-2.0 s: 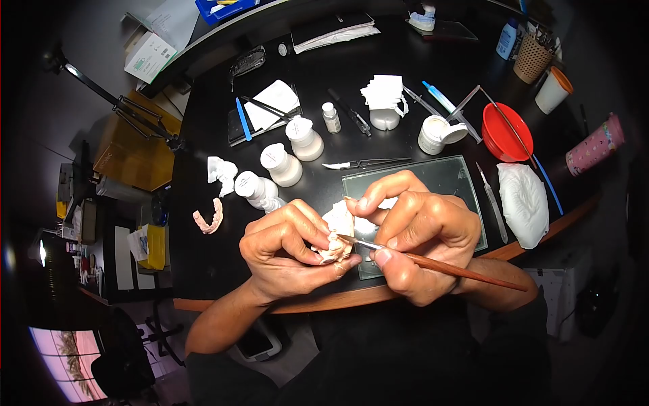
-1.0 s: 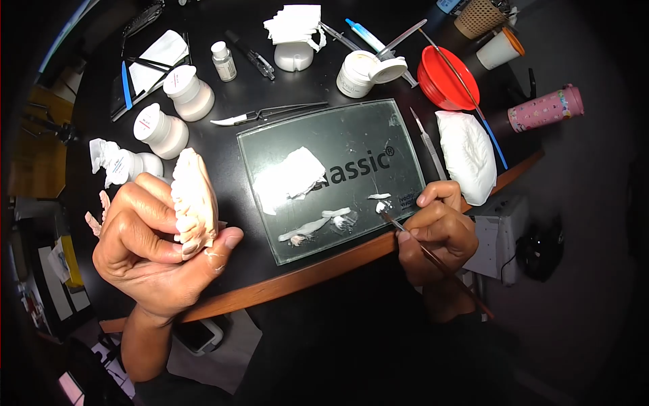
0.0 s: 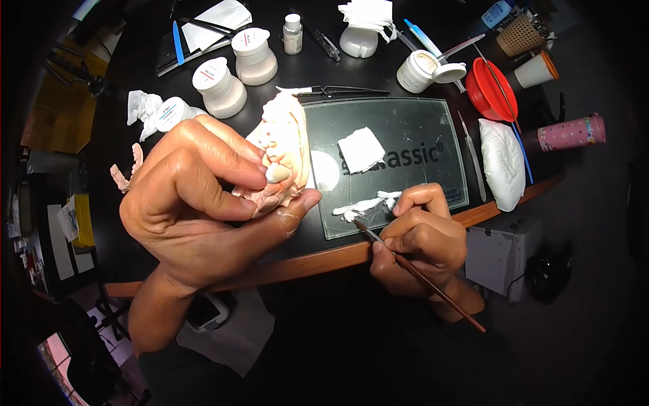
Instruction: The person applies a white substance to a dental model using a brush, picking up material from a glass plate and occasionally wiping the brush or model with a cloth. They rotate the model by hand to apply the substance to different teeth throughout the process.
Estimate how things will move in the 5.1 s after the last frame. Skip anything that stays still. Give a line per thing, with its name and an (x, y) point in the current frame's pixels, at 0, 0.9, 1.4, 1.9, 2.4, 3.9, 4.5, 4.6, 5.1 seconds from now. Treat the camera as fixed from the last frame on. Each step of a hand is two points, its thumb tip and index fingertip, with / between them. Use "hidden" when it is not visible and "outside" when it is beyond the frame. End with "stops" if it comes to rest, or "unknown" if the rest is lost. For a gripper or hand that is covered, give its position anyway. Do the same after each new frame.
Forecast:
cream plaster dental model: (281, 154) (289, 163) (300, 165) (304, 169) stops
wooden-handled fine brush: (419, 275) (434, 284) (408, 286) (406, 284) (403, 289) (405, 298) (404, 298) (404, 298) (399, 298)
left hand: (302, 204)/(229, 223) (314, 210)/(247, 222) (314, 218)/(247, 229) (311, 221)/(251, 231) stops
right hand: (383, 242)/(402, 253) (390, 260)/(412, 256) (342, 253)/(376, 246) (351, 253)/(384, 261) (342, 258)/(374, 263) (337, 272)/(371, 268) (333, 285)/(366, 271) (333, 285)/(367, 270) (327, 288)/(359, 275)

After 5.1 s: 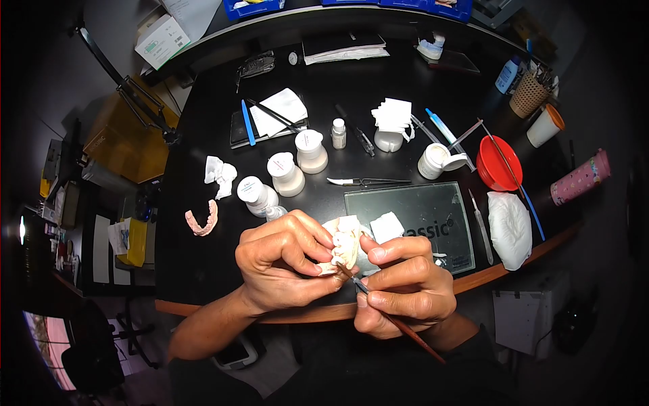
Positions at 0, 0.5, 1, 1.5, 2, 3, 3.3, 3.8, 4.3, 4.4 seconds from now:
wooden-handled fine brush: (390, 317) (444, 293) (426, 315) (424, 316) (422, 318) (398, 305) stops
left hand: (343, 273)/(311, 274) (343, 262)/(312, 260) (338, 261)/(308, 257) (340, 262)/(308, 260) (342, 265)/(310, 259) (349, 271)/(318, 262) stops
right hand: (350, 309)/(367, 299) (424, 274)/(433, 275) (406, 295)/(410, 298) (403, 296)/(407, 299) (401, 297)/(404, 300) (368, 288)/(379, 284) (364, 293)/(377, 282) (361, 301)/(374, 285) (359, 301)/(371, 288) (358, 302)/(370, 290)

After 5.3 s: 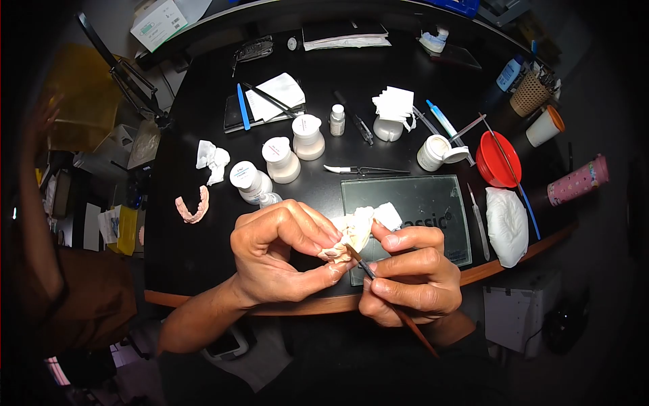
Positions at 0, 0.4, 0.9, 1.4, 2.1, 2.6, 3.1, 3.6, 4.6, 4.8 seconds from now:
left hand: (345, 262)/(313, 255) (348, 261)/(314, 250) (346, 262)/(314, 250) (344, 267)/(310, 251) (348, 265)/(315, 253) (346, 265)/(315, 253) (343, 264)/(316, 238) (339, 256)/(317, 229) (338, 267)/(312, 243) (339, 268)/(312, 244)
right hand: (356, 291)/(369, 285) (360, 285)/(373, 283) (358, 285)/(369, 283) (363, 281)/(373, 287) (371, 281)/(386, 280) (365, 287)/(379, 284) (369, 277)/(382, 276) (365, 274)/(376, 272) (363, 290)/(380, 282) (369, 281)/(381, 284)

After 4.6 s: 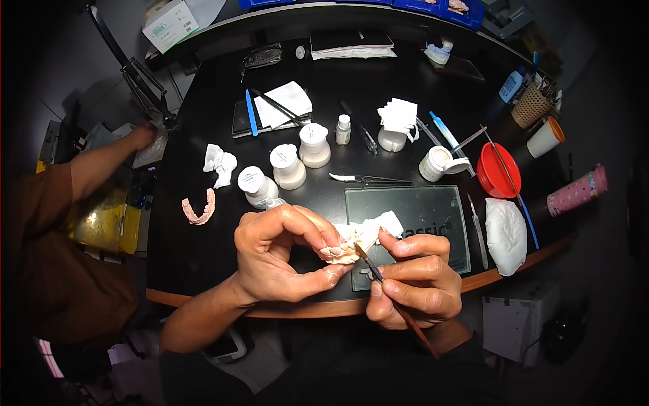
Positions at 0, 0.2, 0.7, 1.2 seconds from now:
cream plaster dental model: (351, 242) (350, 242) (351, 241) (329, 234)
wooden-handled fine brush: (396, 303) (396, 304) (394, 307) (421, 261)
left hand: (342, 271)/(318, 246) (342, 272)/(318, 247) (342, 273)/(318, 246) (318, 261)/(296, 219)
right hand: (365, 293)/(382, 284) (371, 284)/(382, 286) (367, 288)/(382, 287) (365, 251)/(374, 221)

